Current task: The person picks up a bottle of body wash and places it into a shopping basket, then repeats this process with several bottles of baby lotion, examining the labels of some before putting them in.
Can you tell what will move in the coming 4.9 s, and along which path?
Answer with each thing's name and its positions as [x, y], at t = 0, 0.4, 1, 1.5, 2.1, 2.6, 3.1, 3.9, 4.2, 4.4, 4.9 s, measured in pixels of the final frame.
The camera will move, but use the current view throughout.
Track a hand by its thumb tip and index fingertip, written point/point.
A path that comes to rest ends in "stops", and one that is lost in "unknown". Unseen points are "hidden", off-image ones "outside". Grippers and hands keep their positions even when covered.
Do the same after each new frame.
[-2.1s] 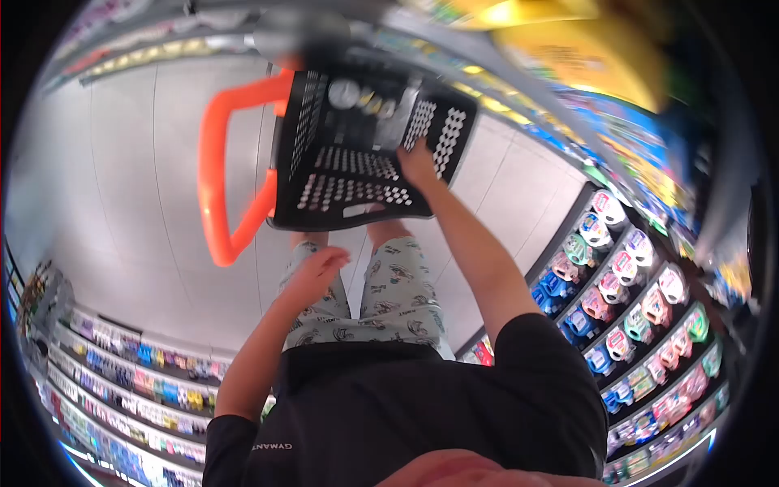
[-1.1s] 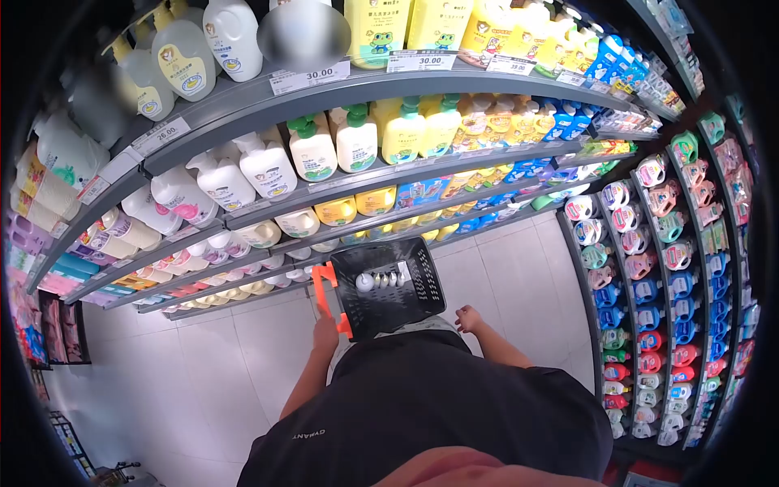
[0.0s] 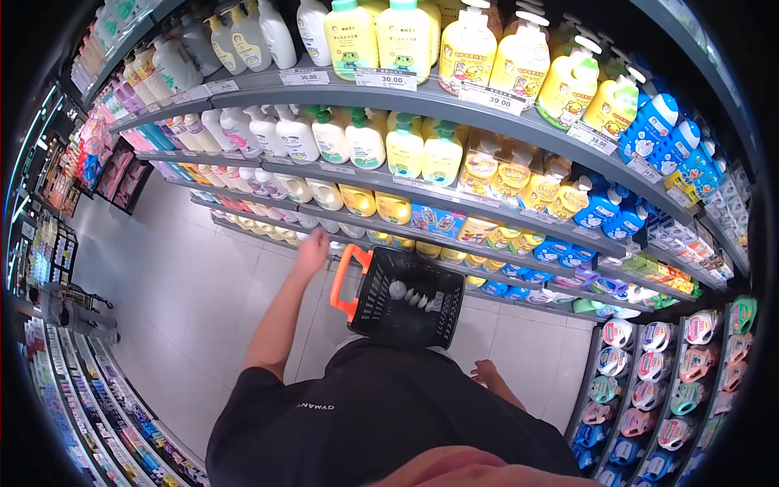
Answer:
pale yellow bottle with green pump: [351, 41] [351, 41] [351, 38] [304, 73] [384, 301] [411, 302] [407, 298] [393, 299] stops
left hand: [326, 236]/[323, 231] [341, 49]/[306, 18] [361, 48]/[340, 20] [319, 103]/[289, 46] [383, 314]/[386, 289] [378, 335]/[382, 324] [383, 348]/[390, 344] [380, 349]/[387, 345] [384, 345]/[391, 341] [383, 339]/[391, 335] [383, 305]/[397, 293]
right hand: [476, 363]/[473, 367] [469, 354]/[469, 354] [457, 377]/[456, 377] [456, 322]/[452, 322] [386, 295]/[396, 287] [412, 304]/[418, 298] [405, 303]/[411, 298] [392, 302]/[396, 299] [410, 310]/[413, 309] [427, 321]/[433, 322] [444, 286]/[446, 292]

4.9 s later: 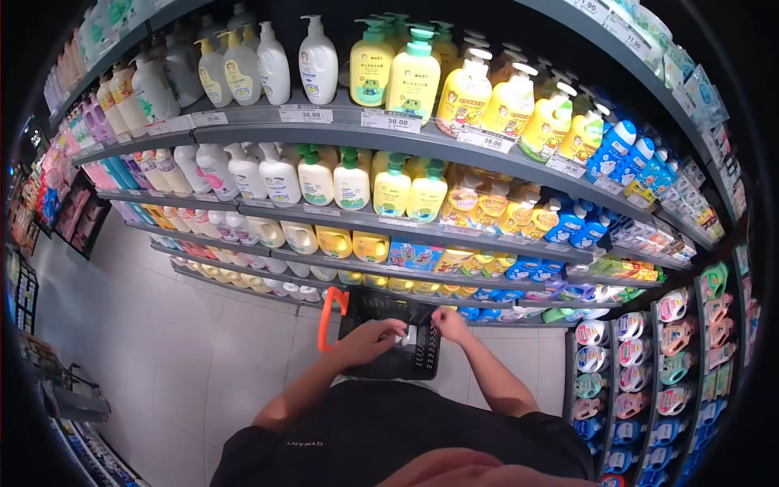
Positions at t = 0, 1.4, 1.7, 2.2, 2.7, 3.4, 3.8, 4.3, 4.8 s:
pale yellow bottle with green pump: [413, 80] [405, 73] [381, 267] [393, 320] [400, 351] [384, 345] stops
left hand: [393, 340]/[404, 327] [363, 342]/[373, 323] [358, 334]/[371, 305] [400, 356]/[403, 341] [396, 361]/[391, 349] [380, 375]/[381, 366] [381, 377]/[382, 368] [383, 379]/[385, 370] [358, 349]/[362, 333]
right hand: [433, 316]/[436, 321] [361, 107]/[436, 52] [370, 296]/[361, 236] [391, 336]/[392, 314] [403, 353]/[400, 342] [385, 349]/[384, 340] [382, 348]/[383, 340] [390, 346]/[392, 340] [432, 360]/[435, 362]

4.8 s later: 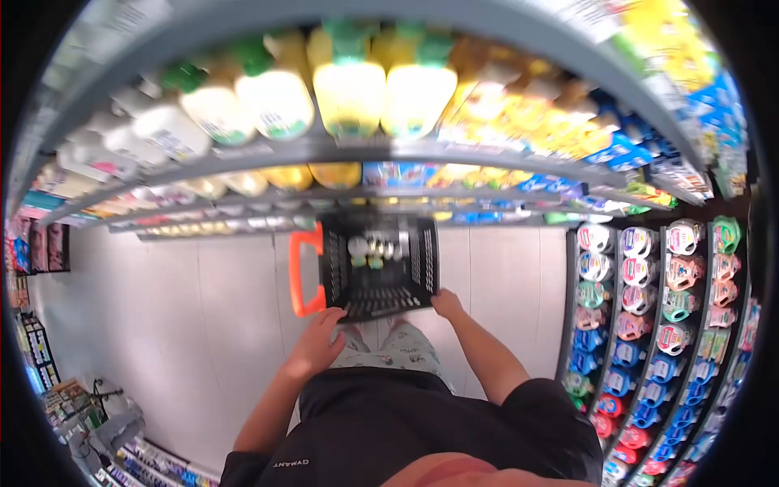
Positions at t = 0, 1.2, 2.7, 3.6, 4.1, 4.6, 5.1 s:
yellow duck-label bottle with white pump: hidden hidden [419, 302] [390, 268] stops
right hand: [434, 296]/[438, 297] [478, 316]/[478, 319] [406, 322]/[409, 298] [383, 273]/[397, 265] [380, 268]/[395, 261] [403, 309]/[409, 307] [425, 319]/[426, 317]

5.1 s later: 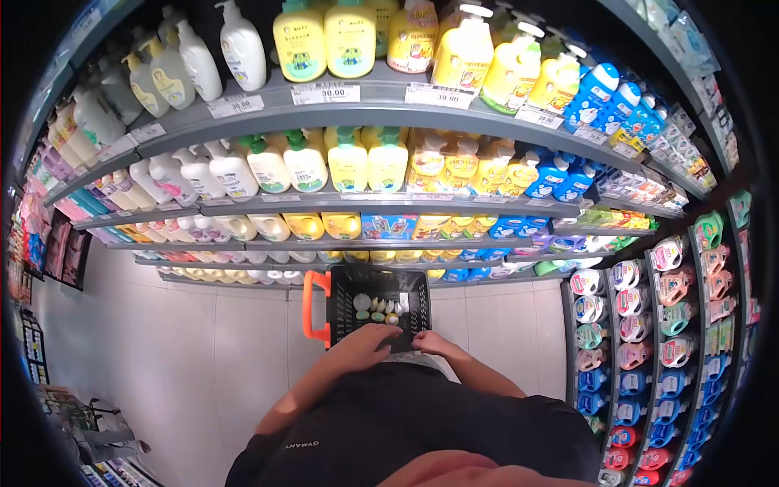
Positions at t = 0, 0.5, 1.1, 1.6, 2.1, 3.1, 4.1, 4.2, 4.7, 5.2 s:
yellow duck-label bottle with white pump: [463, 56] [463, 55] [434, 44] [432, 36] [397, 188] [373, 282] [370, 301] [367, 300] [380, 318] [389, 337]
left hand: [390, 349]/[400, 331] [382, 344]/[390, 322] [384, 348]/[391, 324] [385, 350]/[395, 328] [354, 325]/[359, 267] [329, 282]/[397, 292] [367, 337]/[369, 289] [366, 337]/[363, 289] [378, 351]/[370, 301] [366, 346]/[373, 319]
right hand: [412, 343]/[414, 344] [458, 75]/[495, 62] [413, 53]/[472, 40] [418, 56]/[472, 33] [415, 240]/[429, 151] [392, 262]/[367, 243] [385, 305]/[384, 272] [388, 308]/[386, 274] [400, 321]/[391, 290] [399, 325]/[402, 311]

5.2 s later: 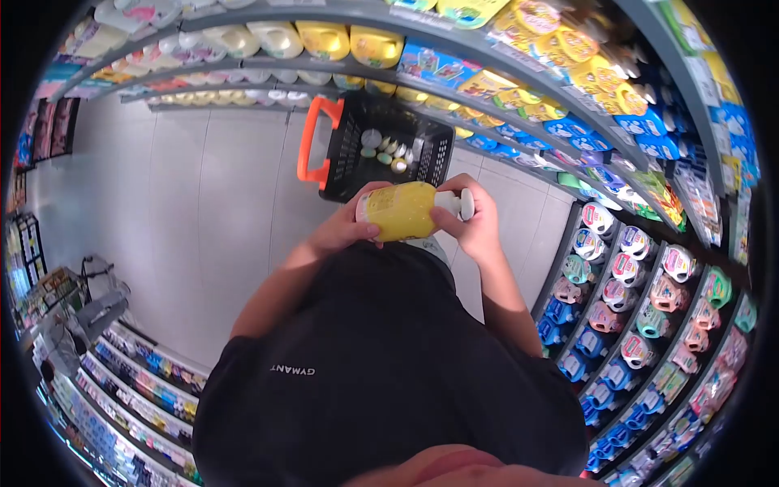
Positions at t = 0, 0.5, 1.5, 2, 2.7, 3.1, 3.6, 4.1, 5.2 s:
black shopping basket with orange handle: [387, 146] [387, 146] [387, 146] [387, 146] [396, 157] [414, 164] [437, 171] [449, 176] [458, 174]
yellow duck-label bottle with white pump: [404, 211] [398, 196] [365, 170] [410, 180] stops
left hand: [378, 230]/[392, 187] [370, 189]/[376, 185] [371, 235]/[384, 232] [372, 225]/[379, 220] [314, 175]/[303, 139] [334, 179]/[329, 141] [372, 188]/[366, 145] [397, 199]/[391, 154] [427, 203]/[410, 162]
right hand: [430, 213]/[440, 194] [398, 186]/[403, 171] [363, 169]/[363, 167] [365, 178]/[366, 169] [454, 221]/[460, 222] [462, 241]/[463, 252] [478, 249]/[477, 258] [464, 290]/[461, 296] [529, 245]/[528, 252]

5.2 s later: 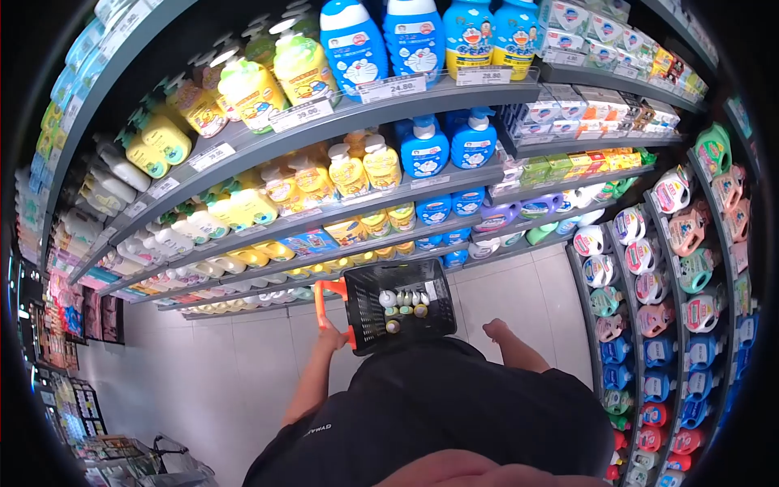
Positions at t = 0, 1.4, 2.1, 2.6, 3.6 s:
yellow pump bottle with green-trimmed label: [253, 93] [254, 93] [248, 91] [183, 130] [379, 334]
left hand: [343, 338]/[315, 314] [229, 75]/[238, 79] [268, 103]/[260, 86] [220, 150]/[166, 117] [376, 345]/[369, 316]
right hand: [483, 326]/[489, 332] [477, 350]/[480, 354] [480, 348]/[484, 353] [472, 327]/[474, 330] [369, 334]/[377, 323]

